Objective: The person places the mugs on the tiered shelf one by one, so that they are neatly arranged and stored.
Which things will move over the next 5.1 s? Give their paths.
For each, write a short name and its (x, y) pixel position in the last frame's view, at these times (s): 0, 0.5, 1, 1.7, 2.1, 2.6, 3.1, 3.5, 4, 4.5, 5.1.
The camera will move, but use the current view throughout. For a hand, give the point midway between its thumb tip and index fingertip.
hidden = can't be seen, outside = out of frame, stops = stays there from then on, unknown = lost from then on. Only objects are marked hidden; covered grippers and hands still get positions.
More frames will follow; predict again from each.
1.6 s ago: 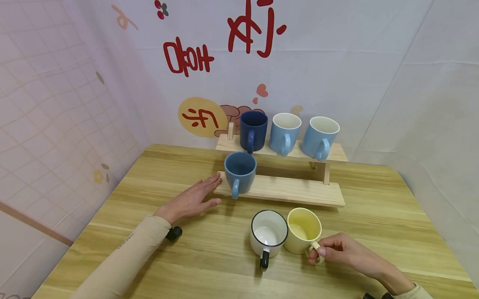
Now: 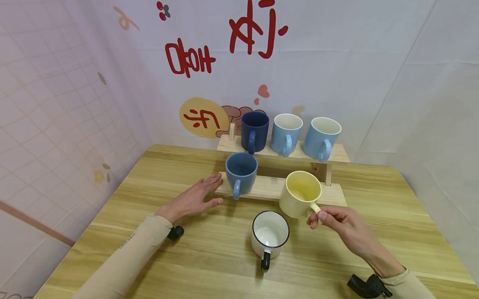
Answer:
pale yellow mug: (301, 195) (286, 182) (278, 176) stops
right hand: (316, 221) (294, 204) (279, 196) (271, 195) (268, 192) (285, 193) (300, 224) (294, 251) (279, 268) (270, 272) (296, 269)

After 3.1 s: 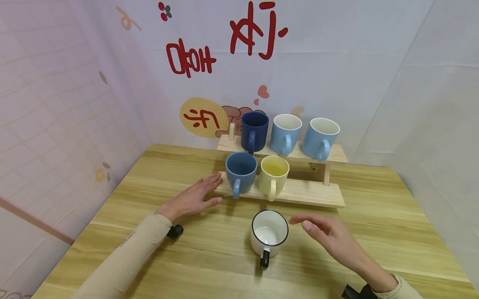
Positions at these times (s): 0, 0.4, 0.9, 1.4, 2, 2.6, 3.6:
white mug with black rim and handle: (269, 234) (269, 234) (269, 234) (269, 233) (274, 237) (297, 216) (307, 180)
right hand: (299, 223) (293, 249) (278, 265) (269, 270) (295, 267) (313, 245) (308, 199)

